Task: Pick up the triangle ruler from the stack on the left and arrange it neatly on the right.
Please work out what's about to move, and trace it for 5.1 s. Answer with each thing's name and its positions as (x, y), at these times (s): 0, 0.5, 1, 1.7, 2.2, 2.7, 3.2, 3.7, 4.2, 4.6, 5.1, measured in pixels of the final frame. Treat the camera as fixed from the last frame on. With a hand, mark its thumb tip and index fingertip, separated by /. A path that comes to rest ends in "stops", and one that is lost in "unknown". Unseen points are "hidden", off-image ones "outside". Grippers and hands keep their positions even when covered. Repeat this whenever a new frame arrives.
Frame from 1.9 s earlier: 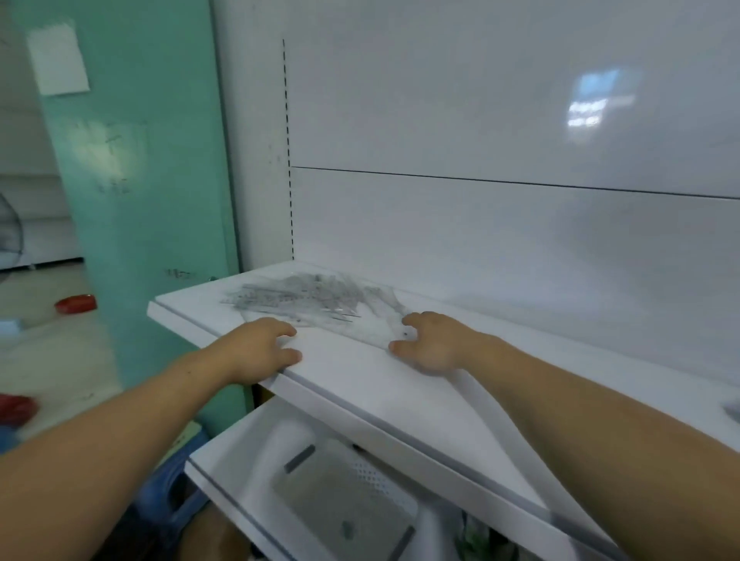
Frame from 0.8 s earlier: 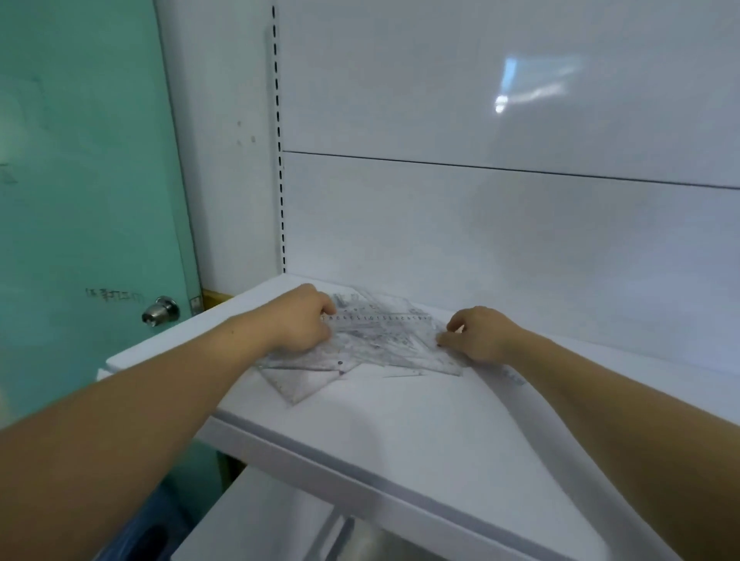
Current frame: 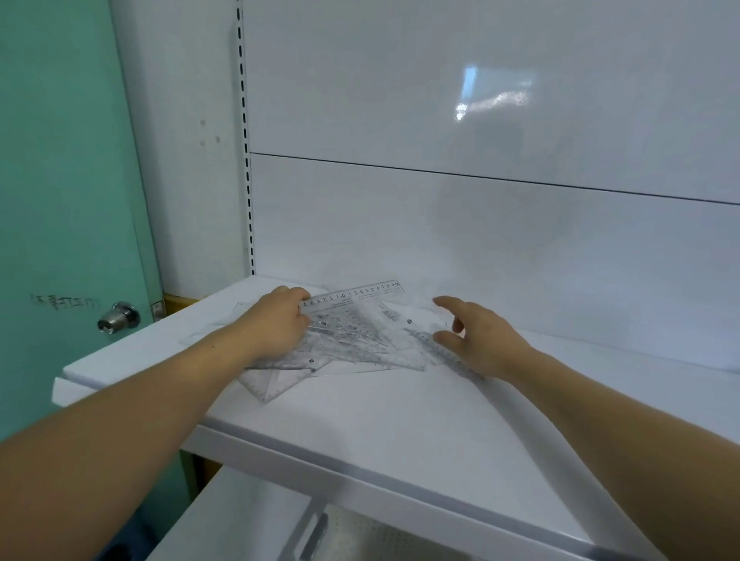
clear straight ruler: (350, 296) (429, 306) outside outside outside outside outside outside hidden hidden hidden
clear long triangle ruler: (425, 318) (501, 315) outside outside outside outside stops
left hand: (305, 309)/(309, 292) (387, 318)/(392, 300) (672, 416)/(668, 383) outside outside outside outside outside (721, 479)/(654, 411) (361, 479)/(327, 426) (269, 360)/(250, 324)
right hand: (435, 328)/(434, 294) (529, 341)/(534, 308) outside outside outside outside outside outside outside (461, 404)/(453, 359) (327, 330)/(337, 318)

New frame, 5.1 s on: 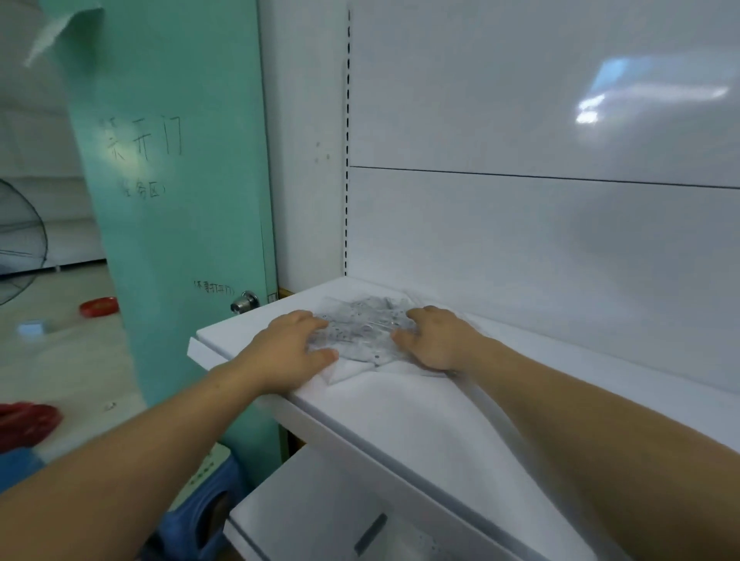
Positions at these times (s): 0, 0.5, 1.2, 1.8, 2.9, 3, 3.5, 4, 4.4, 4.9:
clear triangle ruler: hidden hidden (340, 312) (462, 345) outside outside outside outside hidden outside
clear straight ruler: hidden hidden (349, 299) (542, 366) outside outside outside hidden hidden hidden
left hand: (338, 347)/(328, 315) (340, 324)/(338, 313) (325, 326)/(343, 289) (444, 362)/(462, 307) outside outside outside outside unknown
right hand: (394, 328)/(408, 320) (389, 322)/(405, 318) (401, 332)/(417, 334) (591, 396)/(613, 353) unknown

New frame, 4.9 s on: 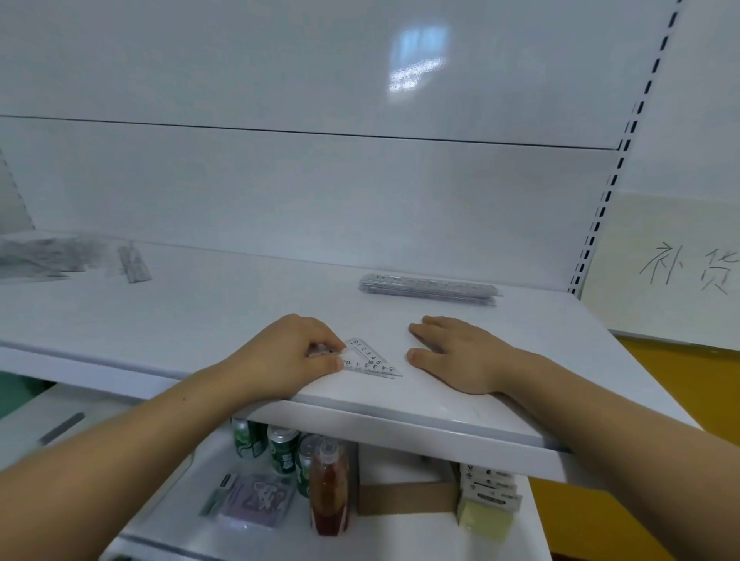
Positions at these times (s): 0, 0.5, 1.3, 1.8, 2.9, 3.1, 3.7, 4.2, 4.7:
clear triangle ruler: hidden hidden hidden hidden (126, 293) (233, 317) (349, 348) (352, 356) (352, 357)
clear straight ruler: hidden hidden hidden (35, 239) (210, 272) (314, 307) (423, 300) (413, 274) (404, 279)
left hand: (344, 358)/(349, 345) (249, 322)/(253, 300) outside outside (107, 294)/(134, 265) (211, 320)/(234, 289) (340, 346)/(344, 320) (344, 347)/(344, 330) (312, 332)/(313, 305)
right hand: (407, 349)/(408, 321) (317, 294)/(337, 274) (26, 258)/(68, 247) (49, 241)/(59, 247) (202, 300)/(243, 281) (319, 341)/(360, 316) (444, 320)/(465, 305) (439, 285)/(447, 277) (432, 279)/(432, 274)

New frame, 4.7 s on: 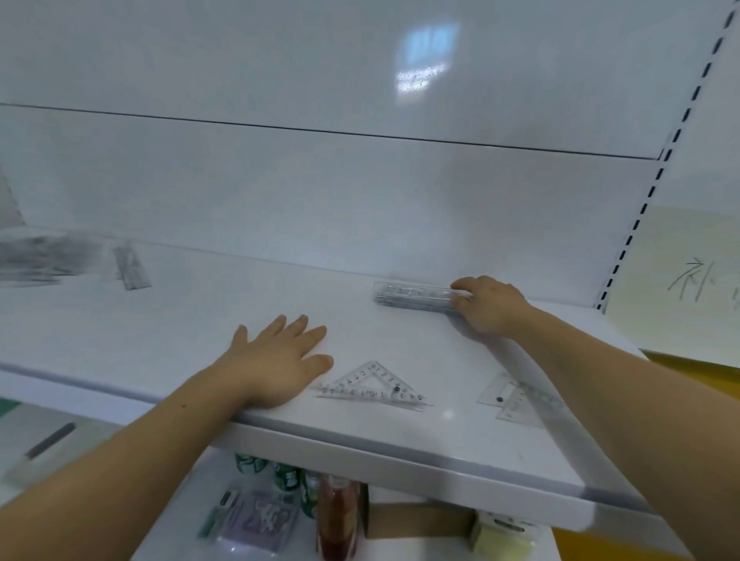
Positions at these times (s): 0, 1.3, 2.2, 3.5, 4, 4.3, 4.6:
clear straight ruler: hidden hidden hidden (50, 222) (275, 322) (341, 335) (369, 322)
clear straight ruler: hidden hidden (79, 254) (165, 246) (400, 335) (459, 329) (462, 299)
left hand: (327, 352)/(326, 320) outside (36, 251)/(61, 235) (44, 245)/(75, 219) (246, 320)/(278, 294) (303, 329)/(315, 309) (334, 319)/(345, 299)
right hand: (453, 293)/(451, 286) (65, 276)/(116, 265) (92, 268)/(96, 255) (157, 259)/(190, 241) (407, 372)/(443, 337) (474, 360)/(496, 324) (484, 318)/(497, 297)

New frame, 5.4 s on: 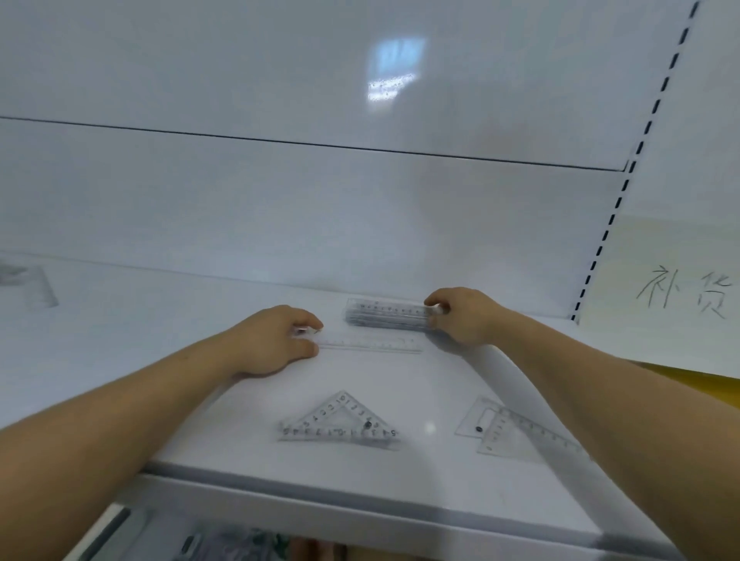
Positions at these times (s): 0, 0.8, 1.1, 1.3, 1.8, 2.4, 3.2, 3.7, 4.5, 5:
clear straight ruler: (364, 340) (443, 314) (445, 315) (446, 314) (403, 313) hidden hidden hidden hidden hidden
clear triangle ruler: hidden hidden hidden hidden hidden hidden hidden outside outside (153, 321)
clear straight ruler: hidden hidden hidden hidden hidden hidden hidden (38, 262) (94, 259) (324, 299)
left hand: (318, 345)/(322, 323) (395, 316)/(393, 300) (397, 316)/(395, 298) (402, 320)/(396, 294) (330, 346)/(317, 305) outside outside outside outside (120, 326)/(149, 282)
right hand: (429, 313)/(428, 300) (467, 382)/(461, 350) (466, 386)/(457, 350) (466, 386)/(456, 350) (395, 331)/(404, 317) outside/(41, 287) outside outside (8, 273)/(51, 252) (251, 332)/(293, 307)

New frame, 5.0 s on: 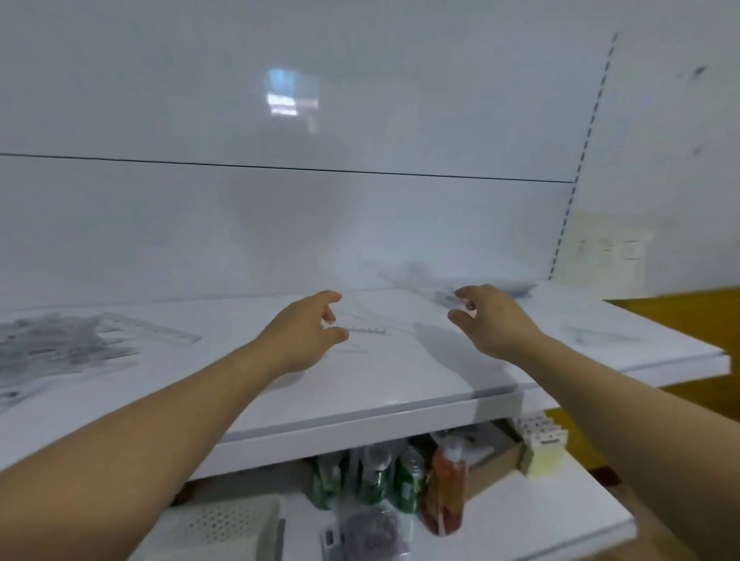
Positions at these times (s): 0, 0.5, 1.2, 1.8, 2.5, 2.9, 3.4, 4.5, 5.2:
clear triangle ruler: (353, 320) (462, 309) (465, 311) (481, 314) (518, 351) stops
clear straight ruler: (425, 289) (502, 294) (457, 293) (464, 290) (480, 289) stops
clear triangle ruler: hidden hidden hidden hidden hidden hidden hidden outside (133, 310)
clear long triangle ruler: hidden hidden hidden hidden hidden hidden hidden (62, 314) (247, 290)
left hand: (350, 325)/(342, 291) (457, 314)/(447, 291) (460, 315)/(444, 295) (479, 318)/(455, 298) (520, 356)/(492, 336) (488, 342)/(453, 320) (211, 380)/(169, 352) outside (113, 324)/(116, 284)
right hand: (449, 307)/(456, 288) (540, 302)/(537, 288) (496, 283)/(486, 278) (501, 288)/(488, 270) (519, 328)/(493, 311) (502, 319)/(480, 305) (284, 325)/(279, 303) (66, 302)/(74, 309) (250, 312)/(258, 260)

